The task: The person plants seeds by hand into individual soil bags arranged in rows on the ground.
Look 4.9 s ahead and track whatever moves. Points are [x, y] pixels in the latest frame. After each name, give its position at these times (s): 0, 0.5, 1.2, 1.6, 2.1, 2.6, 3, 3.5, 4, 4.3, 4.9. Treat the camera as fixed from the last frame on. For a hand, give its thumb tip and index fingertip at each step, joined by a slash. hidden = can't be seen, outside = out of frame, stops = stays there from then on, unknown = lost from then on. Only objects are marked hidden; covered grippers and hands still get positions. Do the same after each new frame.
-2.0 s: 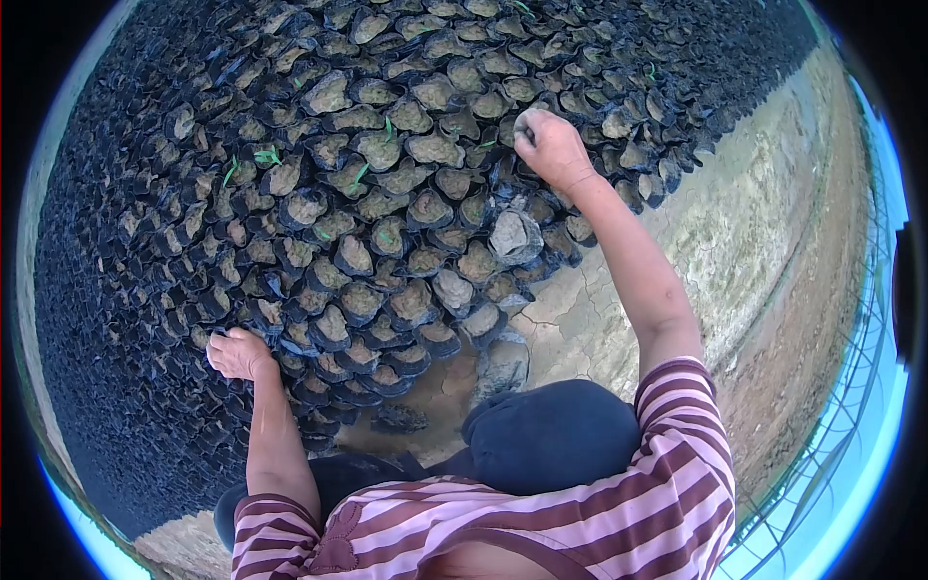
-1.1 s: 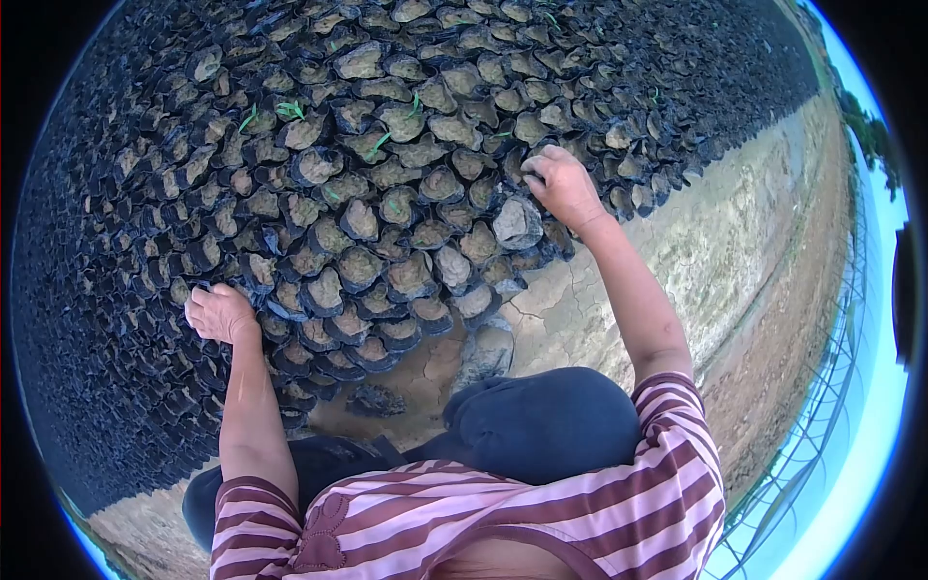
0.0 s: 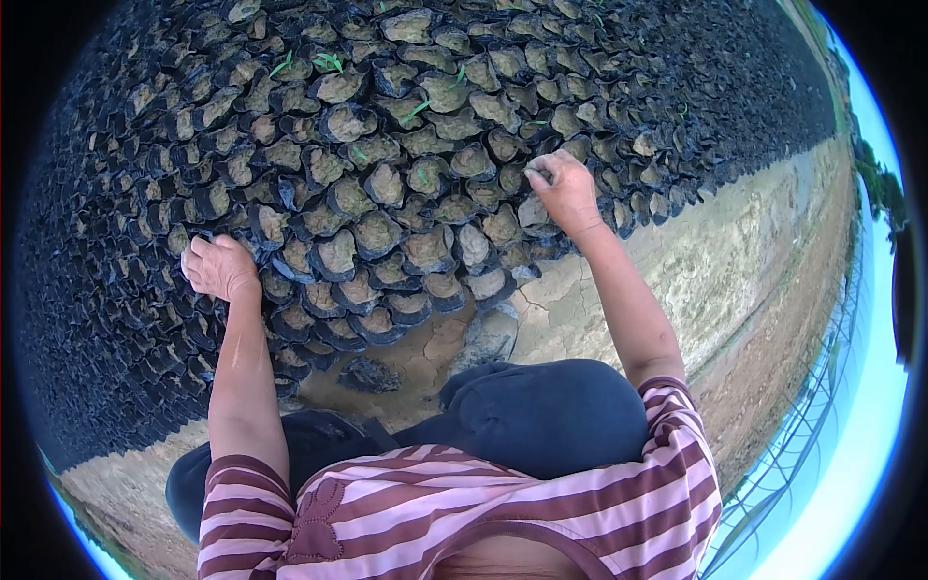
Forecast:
right hand: [533, 175]/[536, 170] [529, 175]/[532, 174] [539, 120]/[543, 117] [542, 133]/[549, 130] [541, 128]/[547, 127] [551, 113]/[552, 111] [529, 122]/[538, 120] [534, 96]/[537, 89] [550, 65]/[550, 63] [542, 61]/[544, 57] [529, 61]/[531, 59]

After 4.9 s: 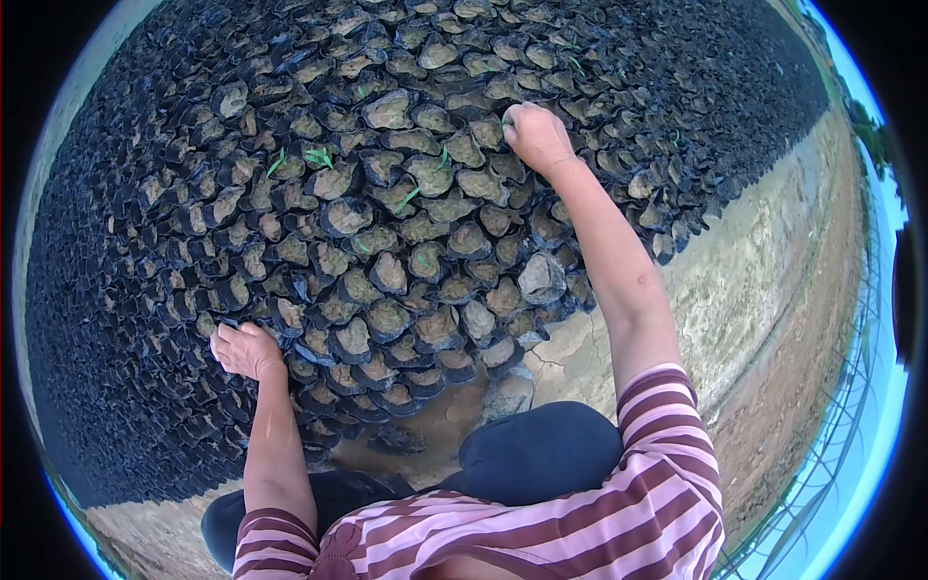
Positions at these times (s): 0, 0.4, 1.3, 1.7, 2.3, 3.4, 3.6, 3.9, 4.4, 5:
long green weed sprig: [410, 196] [410, 196] [410, 196] [410, 196] [410, 196] [447, 155] [474, 173] [515, 203] [582, 256] hidden
short green weed sprout: [444, 155] [444, 155] [440, 164] [438, 169] [425, 175] hidden hidden hidden hidden hidden
right hand: [509, 127]/[511, 123] [475, 158]/[481, 153] [449, 163]/[448, 162] [444, 174]/[444, 167] [429, 179]/[428, 168] [434, 163]/[433, 152] [446, 171]/[445, 166] [444, 167]/[445, 162] [571, 265]/[569, 259] [504, 220]/[512, 210]

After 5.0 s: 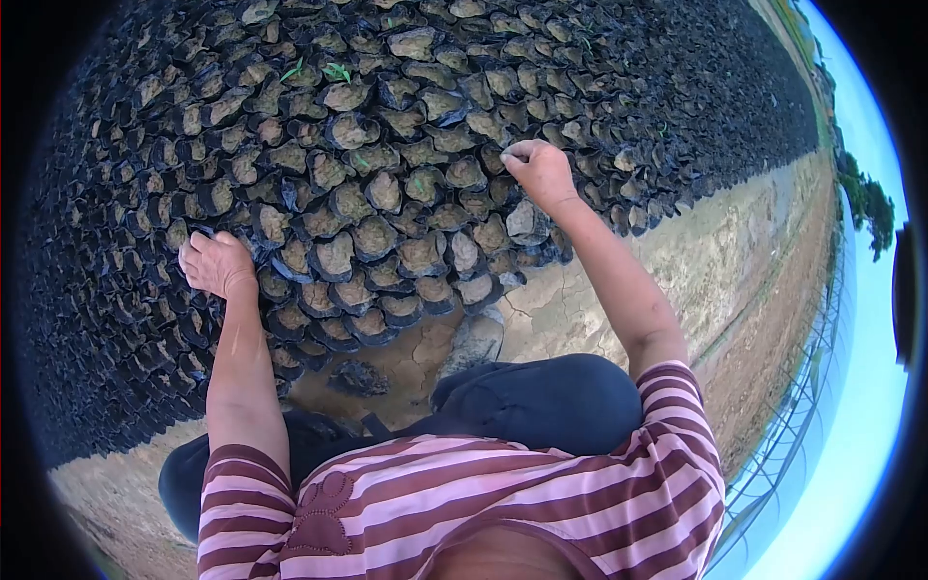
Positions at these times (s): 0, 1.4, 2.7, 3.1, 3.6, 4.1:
right hand: [505, 159]/[512, 152] [498, 162]/[504, 159] [523, 131]/[524, 129] [499, 207]/[499, 201] [505, 205]/[504, 207] [493, 202]/[496, 200]

